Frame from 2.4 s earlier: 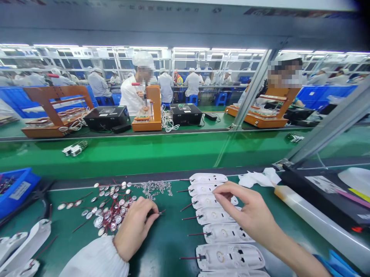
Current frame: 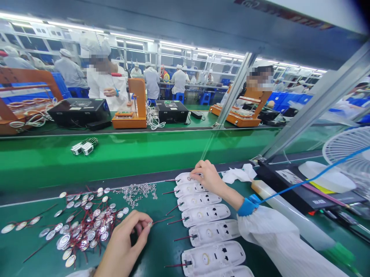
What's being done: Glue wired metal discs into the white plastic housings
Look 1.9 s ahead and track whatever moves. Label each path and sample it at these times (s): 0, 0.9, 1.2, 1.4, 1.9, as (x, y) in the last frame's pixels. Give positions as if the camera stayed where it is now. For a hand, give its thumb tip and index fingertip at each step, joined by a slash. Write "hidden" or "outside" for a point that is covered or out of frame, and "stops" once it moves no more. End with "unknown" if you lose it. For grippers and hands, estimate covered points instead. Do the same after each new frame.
wired metal disc: (150, 225) (173, 247) (205, 199) (198, 201) (193, 201)
left hand: (150, 223)/(152, 226) (134, 245)/(140, 241) (112, 223)/(113, 225) (116, 224)/(118, 220) (117, 226)/(119, 214)
right hand: (191, 175)/(193, 175) (185, 232)/(183, 247) (208, 191)/(208, 196) (204, 194)/(203, 200) (198, 197)/(196, 200)

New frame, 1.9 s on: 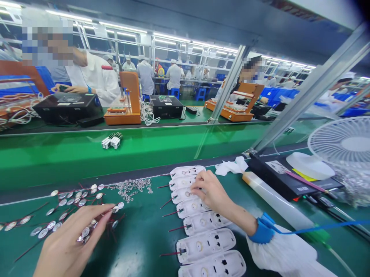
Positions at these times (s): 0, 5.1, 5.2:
wired metal disc: hidden (202, 227) (208, 212)
left hand: (111, 220)/(113, 209) (147, 252)/(150, 245) (129, 243)/(132, 237)
right hand: (192, 189)/(191, 193) (216, 217)/(214, 226) (219, 208)/(217, 214)

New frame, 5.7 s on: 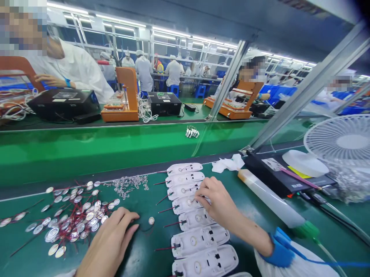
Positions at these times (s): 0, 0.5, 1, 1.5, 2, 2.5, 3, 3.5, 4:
wired metal disc: (151, 221) (151, 221) (154, 219) (157, 218) (160, 216) (183, 201) (180, 179) stops
left hand: (138, 224)/(139, 220) (155, 220)/(160, 218) (149, 218)/(150, 225) (152, 207)/(154, 211) (157, 211)/(157, 214) (137, 210)/(137, 207) (113, 198)/(112, 202) (117, 202)/(119, 196) (111, 198)/(113, 190)
right hand: (198, 195)/(196, 200) (199, 196)/(194, 200) (190, 202)/(176, 176) (169, 215)/(163, 199) (156, 221)/(157, 202) (188, 191)/(187, 198) (186, 175)/(187, 178) (185, 175)/(183, 178) (186, 197)/(178, 173)

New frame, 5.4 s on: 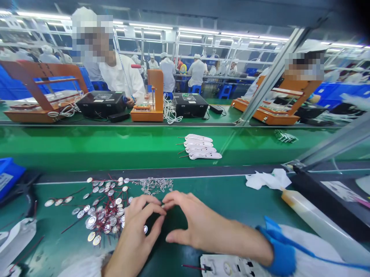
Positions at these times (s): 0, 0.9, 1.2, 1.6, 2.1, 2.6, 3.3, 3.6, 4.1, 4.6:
wired metal disc: (162, 207) (238, 252) (230, 238) (228, 235) (230, 239) stops
wired metal disc: hidden hidden hidden hidden (184, 234) outside (229, 265) (228, 263) (230, 266) (228, 267)
left hand: (160, 213)/(166, 217) (167, 208)/(169, 207) (173, 212)/(177, 209) (173, 214)/(176, 210) (187, 235)/(188, 241) outside (153, 214)/(149, 211) (150, 209)/(146, 205) (154, 208)/(158, 209) (151, 205)/(152, 205)
right hand: (168, 241)/(161, 207) (255, 245)/(255, 256) (249, 237)/(247, 246) (245, 232)/(243, 240) (241, 236)/(232, 244) outside (239, 258)/(240, 271) (238, 255)/(235, 266) (244, 263)/(232, 272) outside

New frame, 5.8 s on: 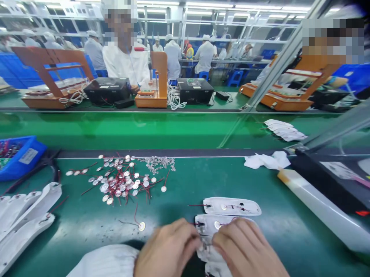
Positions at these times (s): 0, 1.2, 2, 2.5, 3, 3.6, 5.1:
wired metal disc: (203, 246) (222, 245) (225, 243) stops
wired metal disc: (164, 189) (167, 185) (219, 267) outside (237, 275) hidden (240, 272)
wired metal disc: (142, 226) (142, 226) (142, 226) (145, 223) (145, 224) (219, 268) outside
left hand: (191, 227)/(192, 233) (172, 186)/(173, 185) (206, 263)/(217, 274) (146, 217)/(141, 222) (147, 222)/(139, 229) (216, 262)/(212, 266) outside/(225, 251)
right hand: (232, 239)/(220, 241) (249, 253)/(226, 248) outside/(223, 269) outside (258, 273)/outside outside/(226, 260) outside

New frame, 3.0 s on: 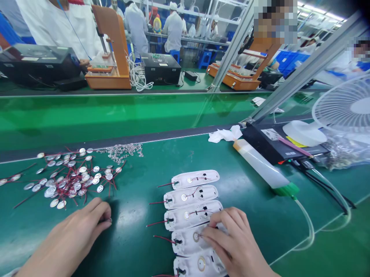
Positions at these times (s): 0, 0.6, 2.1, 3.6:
wired metal disc: (109, 221) (176, 240) (201, 263) (199, 254)
left hand: (110, 218)/(103, 228) (173, 236)/(171, 240) outside/(188, 220) (188, 238)/(184, 241)
right hand: (212, 229)/(205, 236) (183, 254)/(181, 231) (214, 267)/(203, 265) (194, 195)/(189, 199)

